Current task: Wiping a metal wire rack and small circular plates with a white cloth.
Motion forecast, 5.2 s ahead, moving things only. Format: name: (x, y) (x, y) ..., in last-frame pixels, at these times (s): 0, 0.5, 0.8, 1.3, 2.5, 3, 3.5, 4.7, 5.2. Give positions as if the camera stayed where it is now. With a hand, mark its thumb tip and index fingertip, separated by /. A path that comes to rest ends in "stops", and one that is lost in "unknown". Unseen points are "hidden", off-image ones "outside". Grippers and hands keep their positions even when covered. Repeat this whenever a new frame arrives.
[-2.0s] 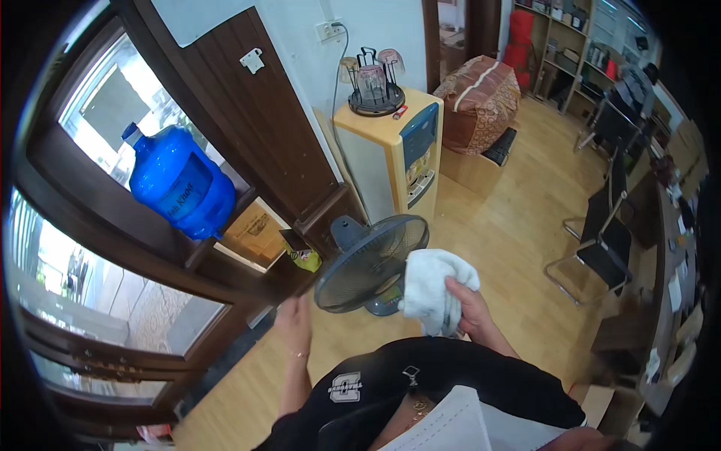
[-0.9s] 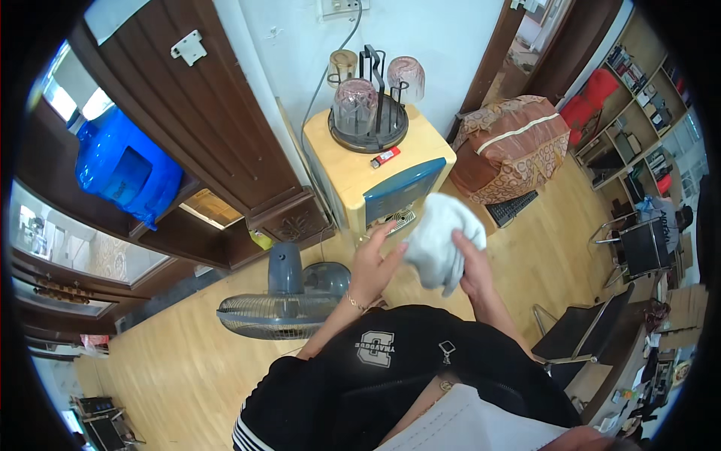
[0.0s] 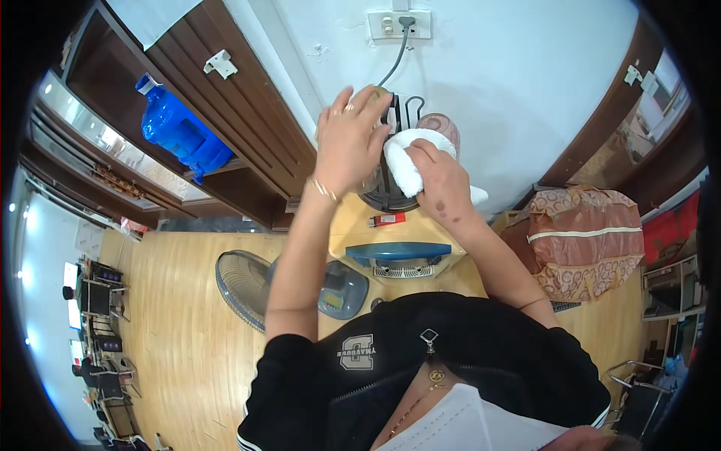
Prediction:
white cloth: (412, 156) (445, 131) (392, 99) (384, 107) (438, 240) (416, 252) (421, 249) (468, 241) (475, 246)
pink patterned glass: (440, 129) (440, 129) (440, 129) (440, 129) (440, 129) (437, 138) (483, 129) (481, 239) (486, 241)
left hand: (381, 127)/(383, 97) (390, 146)/(381, 117) (394, 155)/(385, 138) (394, 154)/(385, 141) (429, 254)/(428, 231) (397, 254)/(399, 242) (401, 242)/(406, 233) (461, 237)/(464, 217) (463, 236)/(466, 226)
right hand: (422, 182)/(409, 153) (445, 120)/(444, 98) (404, 91)/(393, 79) (403, 127)/(383, 103) (474, 186)/(479, 140) (427, 155)/(446, 109) (510, 118)/(488, 108) (488, 238)/(479, 221) (490, 224)/(480, 219)

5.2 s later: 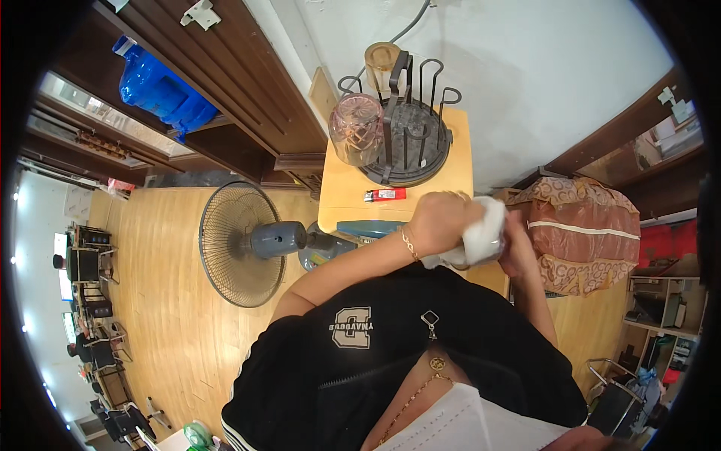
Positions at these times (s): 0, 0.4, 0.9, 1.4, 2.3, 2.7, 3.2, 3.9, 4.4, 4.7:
white cloth: (480, 235) (459, 228) (455, 236) (430, 227) (374, 245) (400, 253) (401, 253) (346, 247) (348, 242) (345, 238)
pink patterned glass: (493, 235) (489, 226) (492, 216) (478, 239) (439, 261) (429, 258) (418, 263) (451, 191) (447, 187) (444, 188)
left hand: (467, 221)/(472, 211) (476, 216)/(470, 210) (462, 224)/(473, 229) (433, 226)/(429, 202) (374, 250)/(380, 226) (392, 246)/(398, 226) (390, 237)/(390, 232) (348, 238)/(343, 221) (349, 233)/(349, 218) (345, 230)/(346, 216)
right hand: (499, 214)/(487, 204) (479, 236)/(496, 199) (520, 209)/(504, 187) (493, 189)/(439, 190) (458, 214)/(413, 217) (445, 232)/(429, 222) (405, 296)/(405, 228) (434, 216)/(461, 173) (431, 211)/(460, 166) (457, 186)/(488, 134)

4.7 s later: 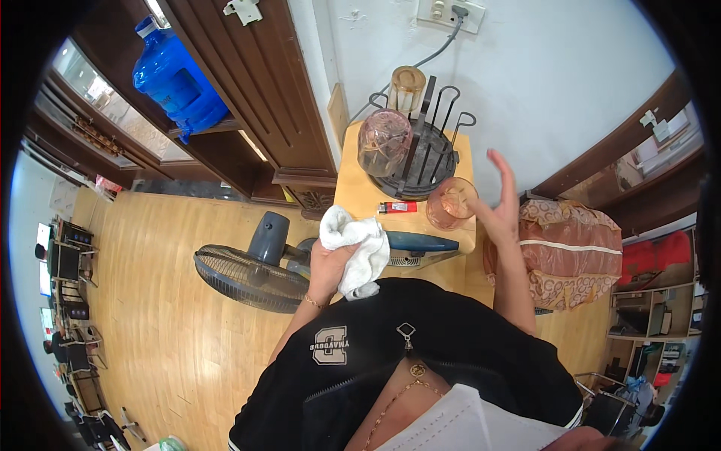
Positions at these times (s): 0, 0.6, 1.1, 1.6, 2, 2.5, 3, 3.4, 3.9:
white cloth: (357, 248) (336, 249) (331, 241) (301, 245) (299, 255) (357, 247) (332, 250) (332, 232) (316, 238)
pink patterned glass: (384, 142) (378, 144) (376, 110) (366, 256) (366, 256) (379, 260) (344, 239) (350, 227) (348, 246)
left hand: (358, 240)/(359, 227) (333, 238)/(327, 220) (316, 231)/(314, 215) (301, 228)/(305, 197) (301, 245)/(310, 205) (357, 241)/(346, 195) (343, 231)/(343, 223) (340, 218)/(338, 205) (321, 220)/(310, 205)
right hand: (465, 200)/(493, 154) (372, 164)/(373, 117) (380, 135)/(381, 76) (375, 224)/(352, 237) (379, 221)/(352, 239) (371, 228)/(358, 243) (347, 242)/(345, 218) (343, 242)/(348, 202) (340, 241)/(336, 221)

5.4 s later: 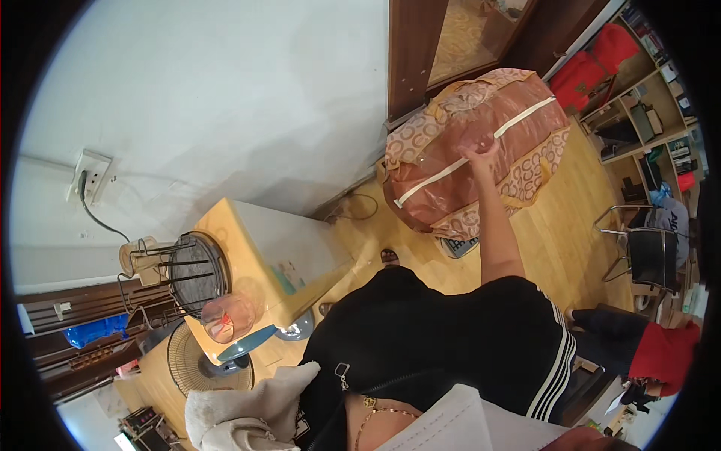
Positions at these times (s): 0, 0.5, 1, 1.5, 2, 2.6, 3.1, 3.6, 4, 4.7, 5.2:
white cloth: (248, 412) (252, 401) (249, 419) (238, 437) (249, 406) (270, 384) (266, 393) (278, 398) (268, 433) (242, 425) (239, 384)
pink patterned glass: (230, 317) (230, 317) (230, 317) (231, 313) (508, 105) (489, 123) (483, 122) stops
amber glass: (140, 258) (140, 258) (140, 258) (140, 258) (140, 258) (140, 258) (140, 258) (140, 258) (140, 258) (109, 247) (449, 103)
left hand: (284, 315)/(270, 296) (313, 297)/(295, 276) (264, 402)/(243, 391) (277, 360)/(261, 340) (346, 299)/(335, 270) (383, 268)/(373, 237) (360, 278)/(346, 245) (278, 399)/(250, 366) (254, 431)/(246, 419) (233, 424)/(225, 409) (227, 378)/(222, 362)
right hand: (459, 147)/(486, 133) (462, 146)/(493, 135) (335, 218)/(326, 189) (258, 327)/(247, 315) (502, 114)/(509, 111) (490, 135)/(492, 128) (490, 123)/(486, 112) (244, 173)/(234, 165) (110, 243)/(108, 207) (108, 215)/(107, 201) (454, 151)/(438, 81)

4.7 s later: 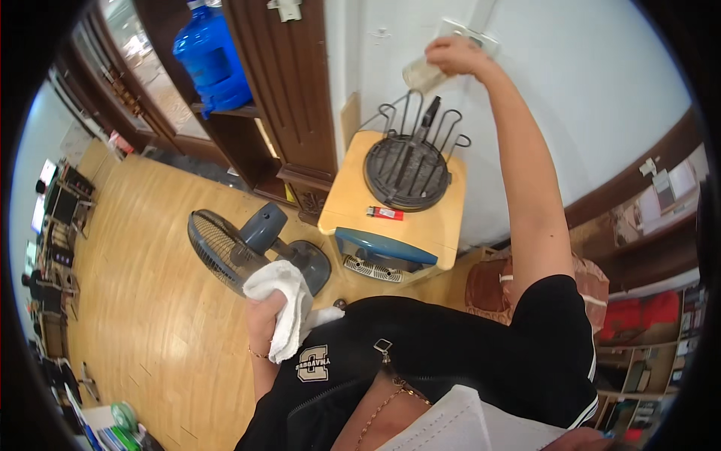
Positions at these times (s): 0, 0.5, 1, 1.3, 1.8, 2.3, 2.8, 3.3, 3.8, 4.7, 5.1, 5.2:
white cloth: (285, 304) (341, 268) (462, 263) (457, 265) (501, 257) (508, 248) (508, 249) (493, 233) (496, 203) (440, 163) (455, 185) (465, 188)
amber glass: (426, 73) (613, 245) (571, 314) (582, 306) (577, 291) (580, 292) hidden hidden hidden hidden hidden hidden
left hand: (279, 293)/(283, 272) (346, 253)/(343, 237) (477, 260)/(457, 247) (470, 252)/(449, 240) (513, 251)/(490, 239) (520, 242)/(495, 231) (518, 241)/(511, 230) (504, 240)/(497, 216) (330, 264)/(325, 247) (405, 160)/(408, 137) (403, 155)/(404, 135) (403, 155)/(403, 134)
right hand: (429, 62)/(427, 56) (604, 261)/(610, 235) (564, 314)/(576, 315) (576, 301)/(588, 308) (574, 289)/(585, 295) (581, 287)/(589, 297) (611, 279)/(611, 279) (488, 228)/(470, 214) (510, 200)/(515, 187) (441, 179)/(442, 156) (463, 188)/(469, 175) (477, 193)/(480, 180)

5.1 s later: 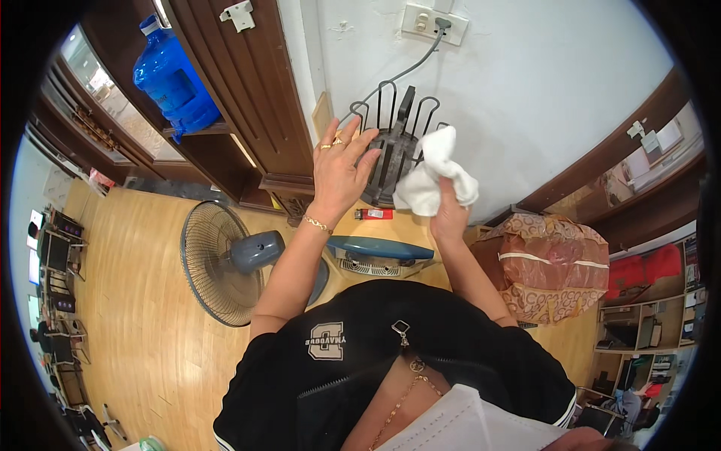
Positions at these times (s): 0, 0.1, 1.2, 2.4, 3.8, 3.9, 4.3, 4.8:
white cloth: (435, 175) (446, 176) (365, 143) (360, 127) (327, 169) (330, 152) (346, 182) (314, 198)
left hand: (376, 154)/(373, 133) (376, 154)/(372, 132) (373, 132)/(370, 121) (372, 109)/(374, 104) (333, 154)/(326, 149) (338, 153)/(337, 148) (342, 173)/(342, 168) (311, 198)/(307, 188)
right hand: (444, 177)/(448, 162) (458, 180)/(460, 165) (404, 120)/(397, 96) (403, 119)/(395, 101) (409, 117)/(403, 101) (412, 116)/(405, 101) (403, 117)/(399, 97) (377, 231)/(372, 215)

